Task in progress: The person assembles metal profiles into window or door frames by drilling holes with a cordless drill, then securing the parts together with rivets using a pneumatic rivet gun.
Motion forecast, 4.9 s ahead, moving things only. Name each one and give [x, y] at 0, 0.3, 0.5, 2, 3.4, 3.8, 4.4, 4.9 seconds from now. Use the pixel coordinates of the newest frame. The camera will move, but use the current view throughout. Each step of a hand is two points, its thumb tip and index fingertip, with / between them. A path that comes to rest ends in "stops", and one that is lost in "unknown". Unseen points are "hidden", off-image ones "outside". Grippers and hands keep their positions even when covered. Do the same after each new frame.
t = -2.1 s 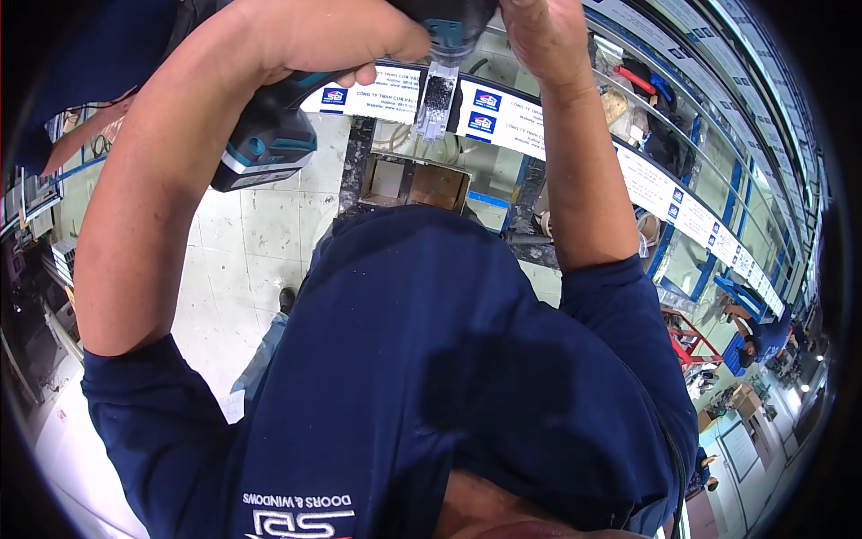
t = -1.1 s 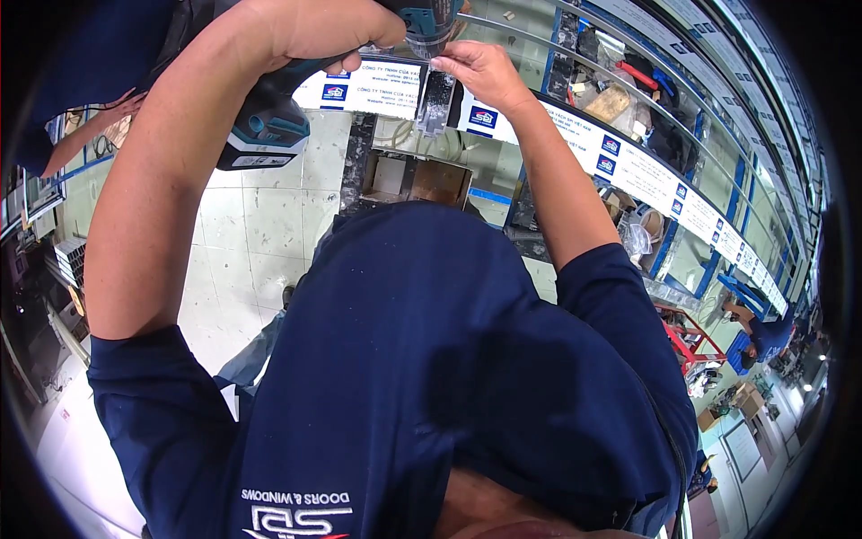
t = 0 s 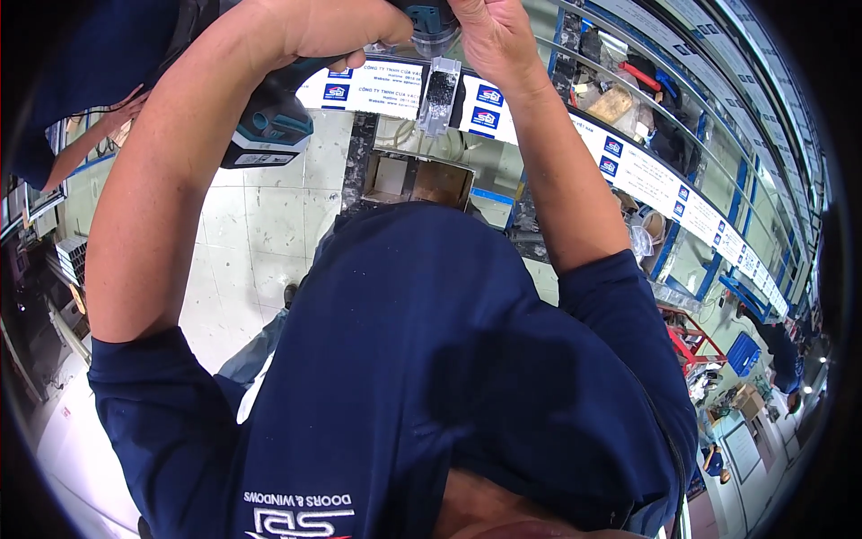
teal and black cordless drill: [312, 67] [314, 68] [312, 67] [313, 77] [708, 340] [719, 273] [405, 388] [390, 495]
left hand: [399, 32]/[381, 29] [399, 32]/[380, 30] [397, 33]/[377, 34] [411, 37]/[399, 32] [586, 287]/[634, 238] [544, 249]/[571, 208] [408, 274]/[451, 255] [351, 439]/[365, 403]
right hand: outside outside outside outside [627, 293]/[687, 265] [697, 264]/[742, 255] [444, 360]/[407, 340] [350, 391]/[326, 373]

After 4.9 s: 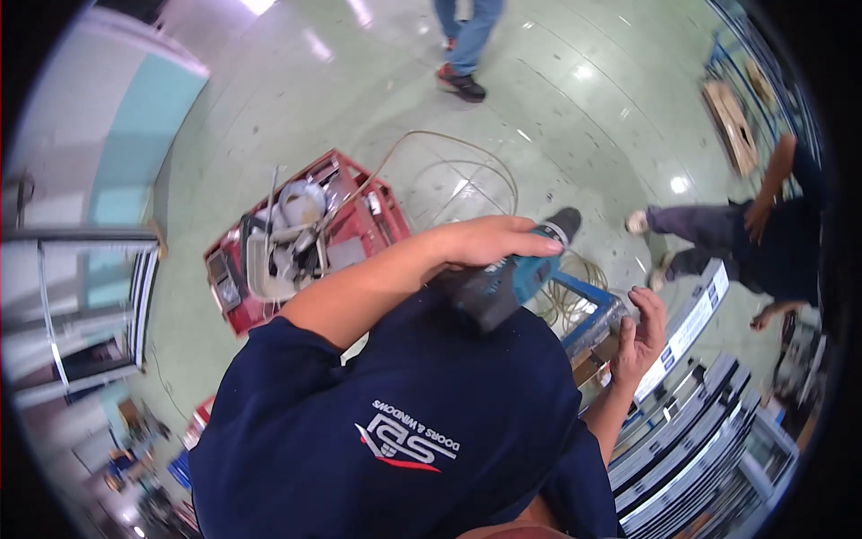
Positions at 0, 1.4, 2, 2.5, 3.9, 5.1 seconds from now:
teal and black cordless drill: [496, 284] [222, 313] [217, 321] [198, 331] hidden hidden
silver pneumatic gun: [302, 247] [234, 275] [253, 279] [158, 321] [650, 420] [680, 430]
left hand: [560, 248]/[551, 265] [249, 294]/[234, 286] [251, 286]/[240, 288] [287, 327]/[298, 264] [631, 362]/[646, 377] [651, 367]/[676, 375]
right hand: [616, 318]/[630, 297] [301, 247]/[291, 239] [321, 258]/[302, 240] [294, 305]/[282, 261] [438, 465]/[433, 465] [442, 487]/[439, 487]

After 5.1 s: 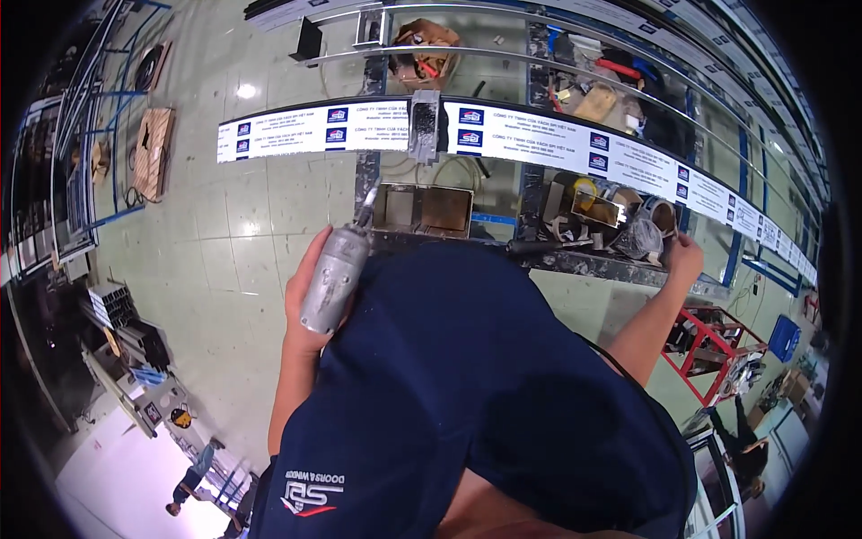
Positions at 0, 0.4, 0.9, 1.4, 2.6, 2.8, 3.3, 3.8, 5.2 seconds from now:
silver pneumatic gun: [337, 275] [360, 230] [339, 228] [340, 214] [394, 64] [399, 66] [399, 63] [409, 60] [429, 68]
small metal fastener: hidden [424, 147] [404, 139] [411, 128] hidden hidden hidden hidden hidden
left hand: [354, 283]/[326, 227] [369, 246]/[355, 182] [350, 244]/[339, 182] [351, 232]/[345, 170] [396, 107]/[395, 100] [396, 107]/[392, 103] [396, 106]/[390, 102] [403, 106]/[396, 103] [413, 95]/[403, 98]
right hand: [672, 233]/[675, 230] [446, 146]/[434, 144] [412, 139]/[398, 140] [410, 135]/[400, 134] [459, 77]/[442, 95] [458, 78]/[441, 97] [456, 78]/[436, 97] [457, 80]/[443, 95] [435, 108]/[439, 101]

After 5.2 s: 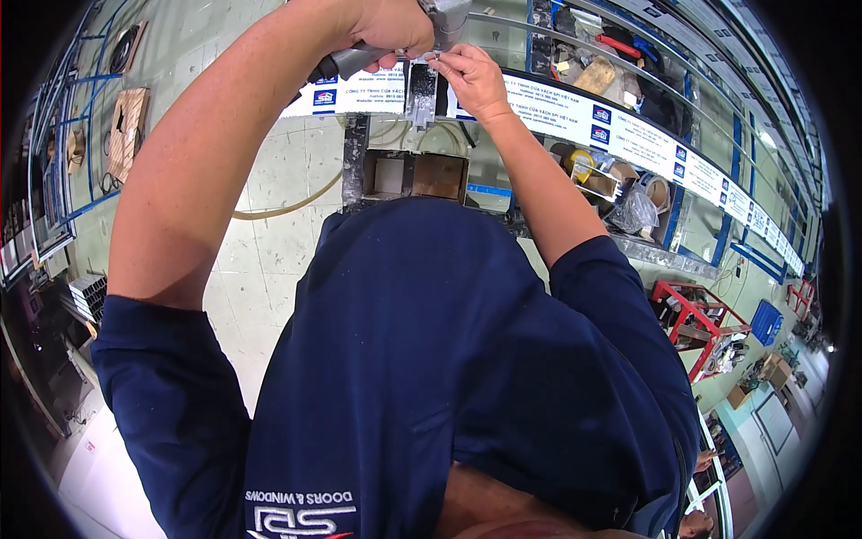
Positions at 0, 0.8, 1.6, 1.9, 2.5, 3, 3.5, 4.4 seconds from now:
left hand: [420, 46]/[406, 50] [428, 49]/[415, 53] [423, 55]/[407, 64] [426, 60]/[405, 69] [436, 47]/[414, 59] stops
right hand: [432, 67]/[435, 60] [436, 65]/[438, 60] [435, 65]/[433, 60] [438, 66]/[436, 61] [431, 66]/[451, 47] [431, 82]/[448, 55] stops

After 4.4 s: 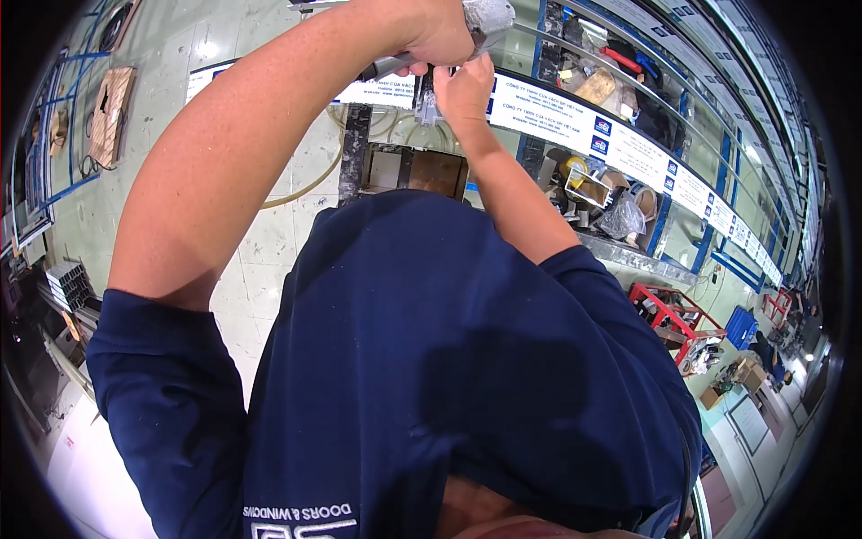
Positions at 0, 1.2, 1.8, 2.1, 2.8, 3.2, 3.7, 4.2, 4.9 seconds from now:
silver pneumatic gun: [478, 22] [480, 25] [483, 27] [478, 26] [483, 27] [474, 27] [472, 28] [352, 36] [367, 87]
left hand: [450, 51]/[430, 57] [465, 44]/[471, 32] [463, 46]/[457, 43] [465, 51]/[460, 45] [457, 53]/[449, 59] [464, 50]/[460, 51] [448, 64]/[446, 61] [376, 71]/[375, 58] [377, 113]/[379, 95]
right hand: [443, 69]/[456, 50] [483, 19]/outside [487, 21]/outside [484, 20]/outside [494, 25]/outside [479, 17]/outside [479, 21]/outside [447, 87]/[455, 70] [440, 78]/[447, 64]

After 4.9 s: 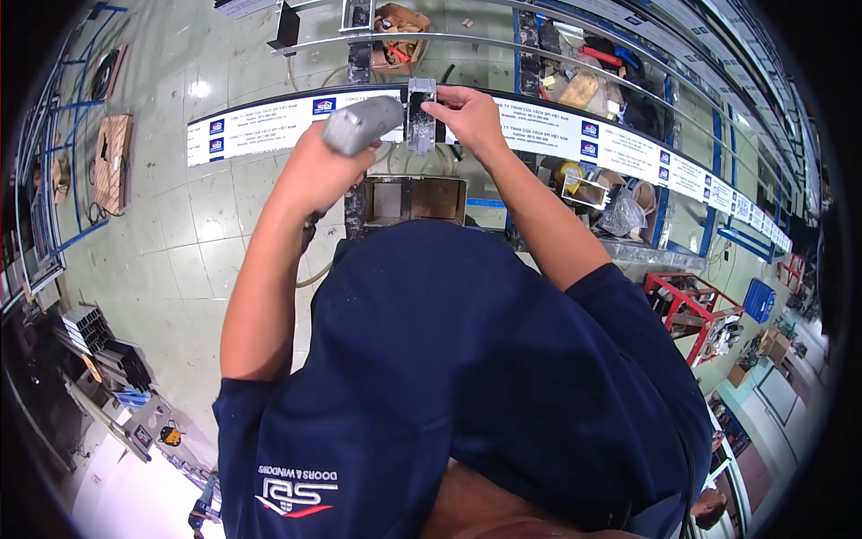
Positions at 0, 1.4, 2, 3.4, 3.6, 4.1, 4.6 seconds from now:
silver pneumatic gun: [358, 129] [442, 53] [444, 53] [290, 250] [308, 280] [344, 296] [329, 320]
left hand: [371, 154]/[371, 135] [427, 88]/[422, 88] [428, 90]/[422, 90] [312, 266]/[280, 233] [322, 293]/[290, 259] [354, 310]/[333, 272] [334, 333]/[320, 301]
right hand: [427, 108]/[433, 92] [428, 100]/[440, 97] [428, 99]/[440, 96] [434, 129]/[442, 93] [449, 125]/[451, 96] [500, 189]/[498, 177] [404, 274]/[400, 259]

